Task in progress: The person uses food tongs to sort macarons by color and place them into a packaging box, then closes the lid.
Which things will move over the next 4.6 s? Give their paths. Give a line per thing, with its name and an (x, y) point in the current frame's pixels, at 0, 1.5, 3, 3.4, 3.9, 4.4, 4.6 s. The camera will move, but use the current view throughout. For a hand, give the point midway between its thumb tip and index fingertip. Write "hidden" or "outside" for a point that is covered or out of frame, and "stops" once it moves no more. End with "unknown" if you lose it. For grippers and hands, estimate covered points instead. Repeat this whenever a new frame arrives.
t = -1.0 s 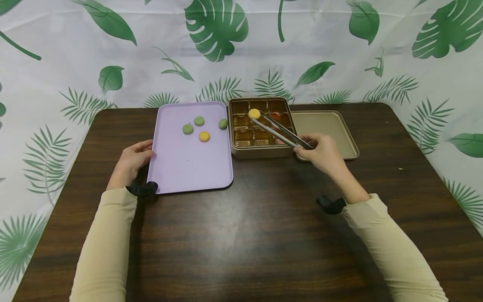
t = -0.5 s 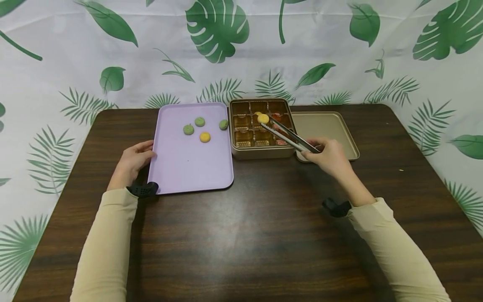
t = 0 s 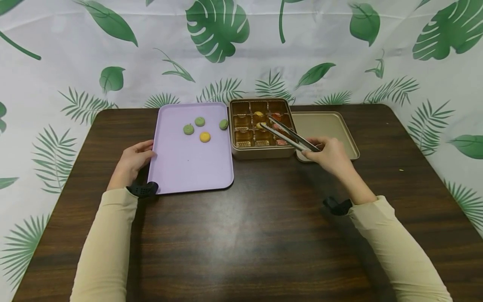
metal food tongs: (290, 137) (235, 146) (221, 156) (220, 157) (229, 151) (271, 145) (283, 147)
lavender plastic tray: (192, 147) (192, 148) (183, 152) stops
yellow macaron: (205, 137) (205, 137) (196, 142) (194, 145) (200, 136) (242, 126) (254, 128)
left hand: (158, 147) (157, 147) (149, 152) stops
right hand: (307, 146) (252, 152) (234, 162) (234, 162) (247, 158) (289, 155) (300, 157)

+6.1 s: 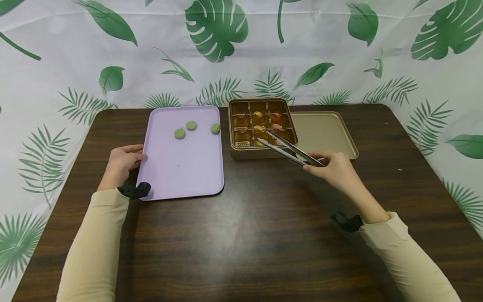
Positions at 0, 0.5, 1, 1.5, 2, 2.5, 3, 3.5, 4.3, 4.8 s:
metal food tongs: (291, 152) (264, 147) (243, 145) (229, 148) (224, 149) (220, 148) (217, 150) (215, 149) (212, 152) (227, 130)
lavender plastic tray: (182, 152) (180, 153) (172, 156) (167, 157) stops
green macaron: (215, 128) (215, 128) (215, 128) (215, 128) (215, 128) (201, 134) (195, 135) (194, 137) (185, 142) (200, 115)
left hand: (148, 151) (146, 153) (138, 154) (132, 157) stops
right hand: (307, 160) (283, 156) (261, 152) (246, 155) (236, 156) (233, 155) (229, 157) (226, 157) (226, 158) (244, 139)

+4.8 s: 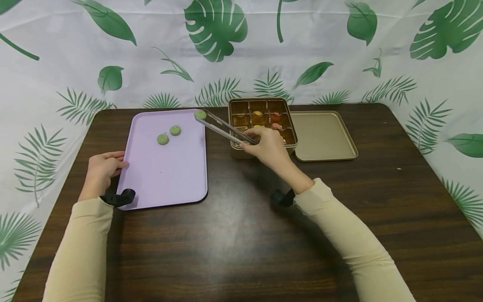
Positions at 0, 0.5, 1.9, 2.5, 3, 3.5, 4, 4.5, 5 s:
metal food tongs: (226, 130) (257, 119) (248, 123) (224, 138) (209, 149) (206, 149) (209, 149) (206, 150) (212, 143)
lavender plastic tray: (165, 159) (164, 158) (165, 158) (166, 158) (175, 158) (186, 156) stops
green macaron: (200, 115) (234, 103) hidden (240, 115) stops
green macaron: (163, 139) (163, 139) (163, 139) (163, 139) (163, 139) (163, 139) (183, 136) (182, 138) (186, 128)
left hand: (130, 158) (129, 158) (130, 157) (131, 158) (140, 155) (151, 154) stops
right hand: (244, 139) (271, 127) (263, 132) (240, 145) (225, 154) (222, 155) (222, 157) (221, 157) (228, 152)

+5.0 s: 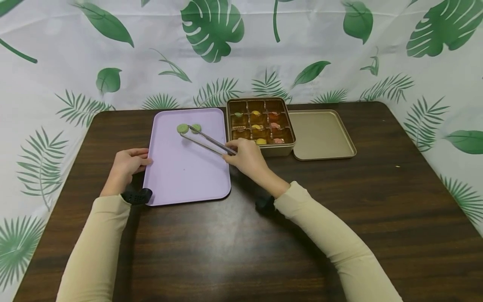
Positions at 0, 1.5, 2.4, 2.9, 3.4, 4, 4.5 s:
metal food tongs: (211, 143) (264, 135) (261, 134) (240, 134) (222, 139) (212, 144) (211, 143)
green macaron: (183, 128) (239, 117) (239, 128) stops
right hand: (226, 152) (280, 144) (277, 144) (256, 142) (237, 146) (226, 153) (222, 153)

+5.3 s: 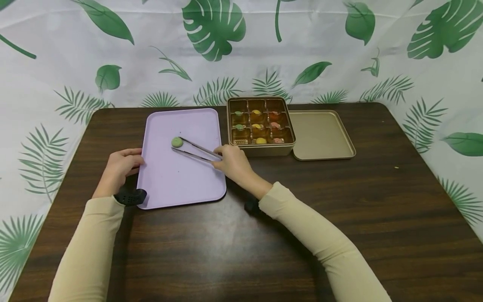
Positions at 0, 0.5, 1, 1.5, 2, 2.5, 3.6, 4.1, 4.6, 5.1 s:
metal food tongs: (200, 152) (201, 154) (215, 143) (252, 138) (271, 145) (272, 147) (283, 139) (299, 129) (328, 120) (350, 125)
green macaron: (177, 143) (176, 145) (186, 130) (223, 122) (242, 130) (244, 134) (243, 142) stops
right hand: (214, 157) (216, 159) (232, 150) (270, 147) (290, 154) (292, 156) (302, 150) (317, 141) (342, 133) (362, 134)

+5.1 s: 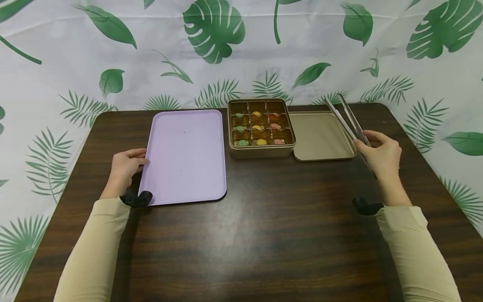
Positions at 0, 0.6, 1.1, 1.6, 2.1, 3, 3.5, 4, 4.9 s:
metal food tongs: (349, 125) (369, 132) (381, 143) (379, 148) (379, 150) (378, 152) (374, 147) stops
left hand: (151, 155) (151, 155) (151, 155) (150, 150) (168, 141) (225, 148) (255, 154) (288, 165) (304, 162)
right hand: (362, 134) (380, 139) (391, 149) (390, 154) (390, 156) (392, 157) (378, 146) (353, 155) (350, 159)

